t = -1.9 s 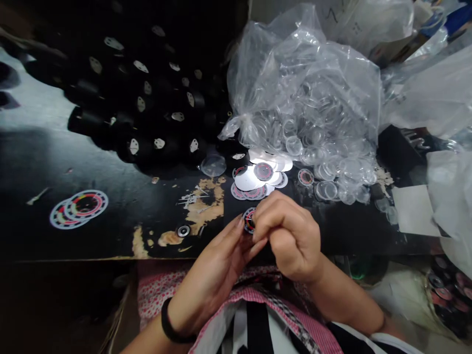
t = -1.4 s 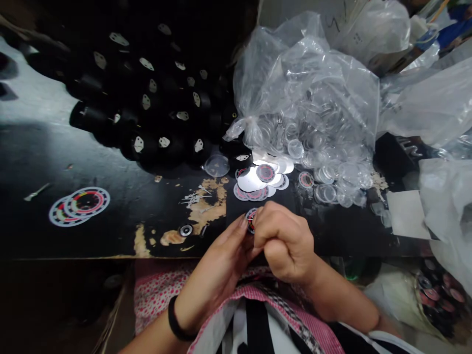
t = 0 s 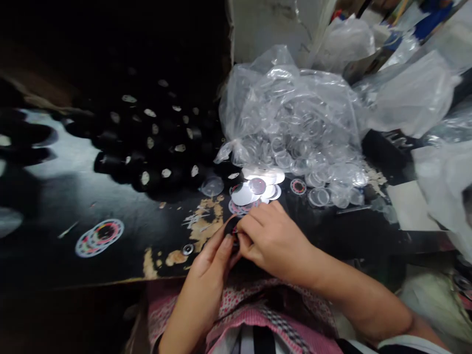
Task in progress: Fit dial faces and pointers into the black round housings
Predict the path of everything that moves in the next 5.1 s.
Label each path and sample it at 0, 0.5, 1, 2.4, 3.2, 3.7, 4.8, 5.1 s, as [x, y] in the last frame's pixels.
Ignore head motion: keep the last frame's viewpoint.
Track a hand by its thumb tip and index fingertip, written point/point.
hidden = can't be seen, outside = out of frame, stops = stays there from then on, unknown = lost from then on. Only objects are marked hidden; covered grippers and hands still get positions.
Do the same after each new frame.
black round housing with dial: [233, 234] [234, 231] [221, 232] hidden hidden hidden hidden hidden
black round housing: hidden hidden hidden [109, 171] [182, 239] [185, 248] [221, 241] [218, 245]
colorful round dial face: hidden hidden hidden hidden [230, 221] [224, 229] [224, 243] [219, 247]
left hand: [230, 235]/[233, 223] [220, 232]/[226, 220] [216, 224]/[228, 216] [152, 175]/[123, 162] [160, 228]/[184, 217] [162, 242]/[190, 223] [212, 241]/[222, 224] [221, 247]/[223, 227]
right hand: [238, 231]/[239, 233] [278, 163]/[280, 152] [233, 225]/[216, 216] [210, 241]/[216, 247] [231, 220]/[222, 204] [227, 224]/[222, 215] [225, 230]/[222, 234] [221, 241]/[222, 231]

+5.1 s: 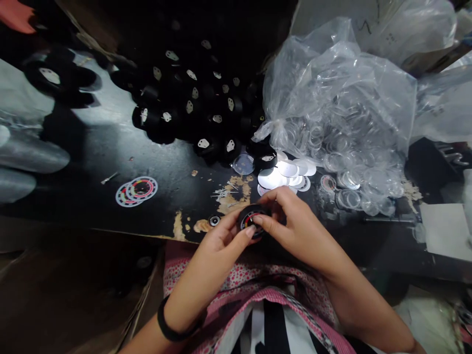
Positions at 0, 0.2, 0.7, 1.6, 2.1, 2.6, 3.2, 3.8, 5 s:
black round housing: [253, 222] [237, 233] [199, 216] [235, 213] [234, 216] [233, 223] [251, 223] [289, 222] [280, 213]
colorful round dial face: [253, 224] [236, 236] [199, 216] [237, 216] [237, 220] [235, 232] [251, 224] [289, 222] [280, 214]
small silver pointer: hidden hidden hidden [238, 217] [237, 222] [236, 231] [248, 223] [288, 219] [279, 213]
thin metal tool: [389, 221] [389, 221] [389, 221] [389, 221] [389, 221] [389, 221] [387, 217] [310, 221] [385, 215]
left hand: [256, 225]/[256, 206] [239, 235]/[239, 219] [201, 214]/[206, 208] [237, 218]/[235, 200] [237, 224]/[235, 206] [238, 228]/[236, 212] [257, 218]/[254, 216] [283, 214]/[291, 216] [274, 203]/[279, 206]
right hand: [257, 218]/[259, 209] [247, 225]/[239, 218] [227, 209]/[228, 210] [245, 218]/[246, 223] [245, 221]/[248, 231] [245, 228]/[255, 245] [424, 212]/[412, 203] [334, 215]/[326, 229] [399, 209]/[389, 202]

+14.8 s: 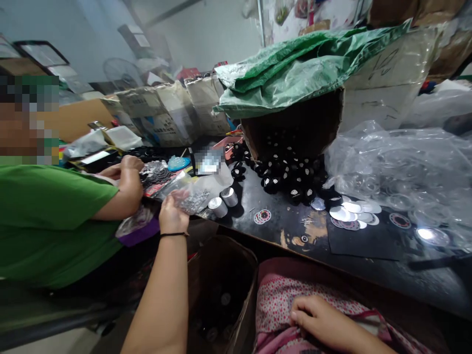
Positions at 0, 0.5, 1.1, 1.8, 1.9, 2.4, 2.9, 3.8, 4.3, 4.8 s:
small clear bag of pointers: [188, 194] [317, 232] [322, 208] [323, 201] [322, 201] [329, 198] [343, 200] [253, 193] [205, 189] [212, 202]
left hand: [176, 186]/[180, 185] [288, 225]/[294, 221] [326, 225]/[329, 222] [324, 220]/[327, 218] [322, 219]/[326, 218] [319, 214]/[323, 213] [328, 213]/[332, 212] unknown
right hand: [294, 316]/[298, 330] [320, 240]/[310, 225] [329, 209]/[338, 208] [336, 203]/[333, 197] [337, 203]/[334, 196] [342, 200]/[340, 192] [354, 202]/[353, 195] [319, 214]/[313, 206] [315, 243]/[306, 242] [312, 218]/[306, 213]

